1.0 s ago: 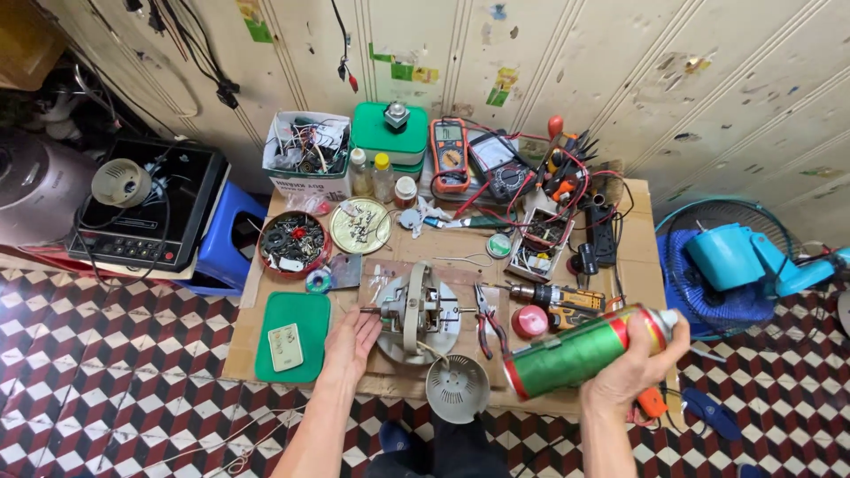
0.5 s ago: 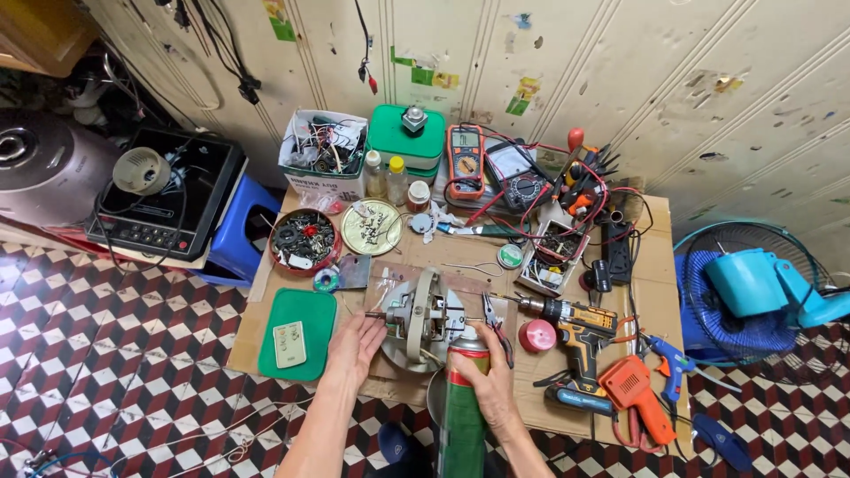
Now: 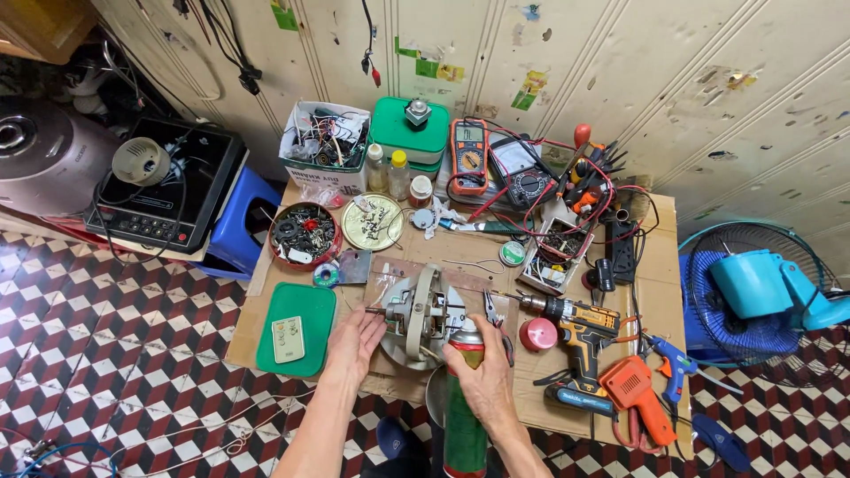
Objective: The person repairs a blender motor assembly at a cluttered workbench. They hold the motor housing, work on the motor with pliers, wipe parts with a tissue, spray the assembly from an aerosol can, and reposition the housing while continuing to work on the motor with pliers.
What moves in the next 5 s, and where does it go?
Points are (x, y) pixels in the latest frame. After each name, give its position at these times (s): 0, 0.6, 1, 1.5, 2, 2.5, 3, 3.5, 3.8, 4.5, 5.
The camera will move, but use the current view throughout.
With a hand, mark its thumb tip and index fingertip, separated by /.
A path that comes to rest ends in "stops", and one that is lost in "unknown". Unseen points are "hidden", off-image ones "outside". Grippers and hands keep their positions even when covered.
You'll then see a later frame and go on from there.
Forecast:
green aerosol spray can: (465, 402) (460, 405) (460, 404) (465, 404) (465, 397) (496, 373) (481, 221) (471, 226) stops
red-handled pliers: (497, 323) (497, 323) (497, 323) (497, 323) (497, 323) (497, 323) (497, 323) (497, 323) (493, 317) (375, 355) (380, 330)
motor assembly with grey housing: (422, 315) (422, 314) (423, 314) (422, 313) (420, 313) (424, 311) (422, 316) (420, 322) (427, 318) (419, 311) (414, 299)
right hand: (446, 348)/(471, 317) (442, 347)/(467, 317) (440, 348)/(466, 315) (443, 349)/(469, 315) (442, 350)/(468, 313) (480, 338)/(521, 299) (473, 210)/(502, 172) (495, 266)/(506, 253) (489, 333)/(502, 317) (371, 375)/(373, 387) (377, 339)/(388, 355)

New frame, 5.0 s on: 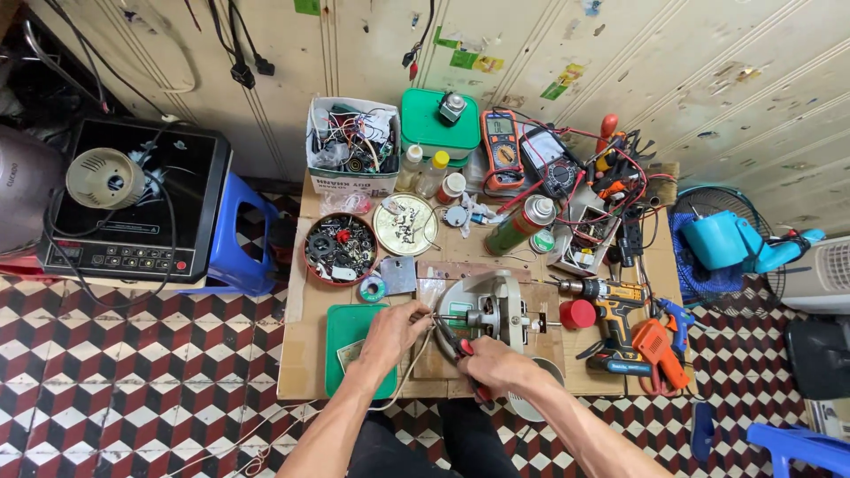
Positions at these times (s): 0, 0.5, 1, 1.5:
red-handled pliers: (462, 352) (457, 343) (444, 339) (440, 352)
right hand: (463, 363)/(475, 376) (456, 344)/(464, 361) (436, 347)/(447, 372) (433, 362)/(444, 365)

